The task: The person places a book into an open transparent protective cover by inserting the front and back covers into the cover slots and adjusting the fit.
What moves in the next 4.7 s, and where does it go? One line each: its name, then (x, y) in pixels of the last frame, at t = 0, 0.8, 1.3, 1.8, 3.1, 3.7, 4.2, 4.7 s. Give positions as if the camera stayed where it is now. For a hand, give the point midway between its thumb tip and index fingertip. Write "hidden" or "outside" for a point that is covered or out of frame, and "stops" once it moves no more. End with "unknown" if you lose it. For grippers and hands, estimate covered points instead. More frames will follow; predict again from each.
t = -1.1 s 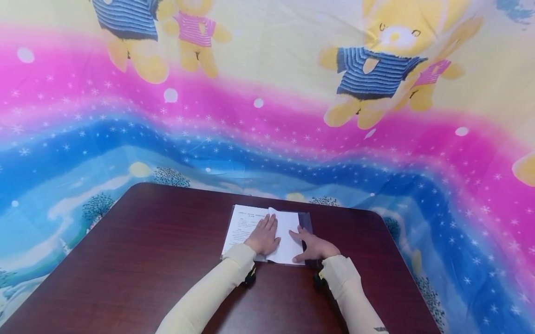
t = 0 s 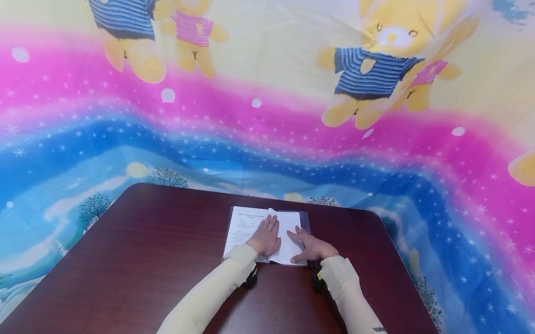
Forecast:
green paperback book: (267, 236) (271, 235) (271, 235) (271, 235) (274, 231) (271, 231) (259, 235) (256, 232)
transparent book cover: (303, 235) (305, 234) (306, 236) (307, 237) (304, 228) (292, 226) (268, 232) (259, 230)
left hand: (282, 229) (287, 229) (286, 228) (286, 228) (280, 214) (278, 215) (267, 206) (252, 209)

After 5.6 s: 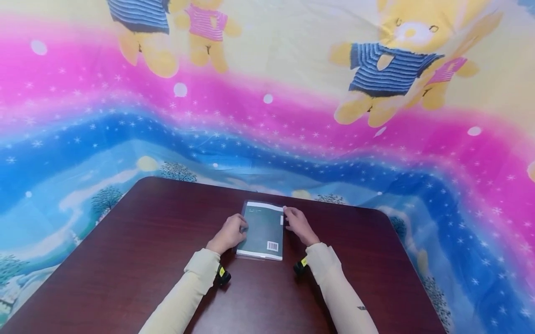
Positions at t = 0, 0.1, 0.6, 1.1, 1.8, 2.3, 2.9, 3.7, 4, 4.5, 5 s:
green paperback book: (262, 230) (262, 230) (262, 229) (262, 231) (262, 231) (261, 227) (264, 217) (266, 208) stops
transparent book cover: (262, 230) (262, 230) (262, 229) (262, 231) (262, 231) (261, 227) (264, 217) (266, 208) stops
left hand: (249, 231) (251, 232) (251, 235) (252, 234) (252, 231) (252, 224) (256, 217) (276, 214) (282, 217) (280, 211) (280, 205)
right hand: (288, 208) (289, 209) (286, 215) (281, 219) (281, 214) (281, 208) (283, 200) (286, 195) (288, 192) stops

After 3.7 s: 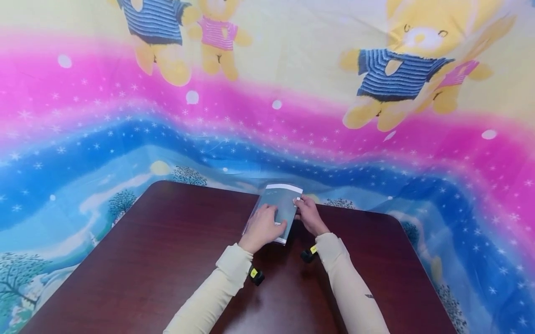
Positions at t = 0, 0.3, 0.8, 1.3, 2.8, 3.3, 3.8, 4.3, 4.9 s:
green paperback book: (275, 212) (276, 210) (273, 210) (272, 210) (281, 194) (286, 197) (282, 206) (282, 210) (281, 215)
transparent book cover: (275, 212) (276, 210) (273, 210) (272, 210) (281, 194) (286, 197) (282, 206) (282, 210) (281, 215)
left hand: (284, 217) (290, 221) (288, 215) (289, 209) (281, 211) (282, 205) (272, 200) (267, 206) (264, 214)
right hand: (295, 198) (296, 195) (295, 194) (294, 192) (293, 205) (285, 210) (290, 212) (298, 213) (300, 214)

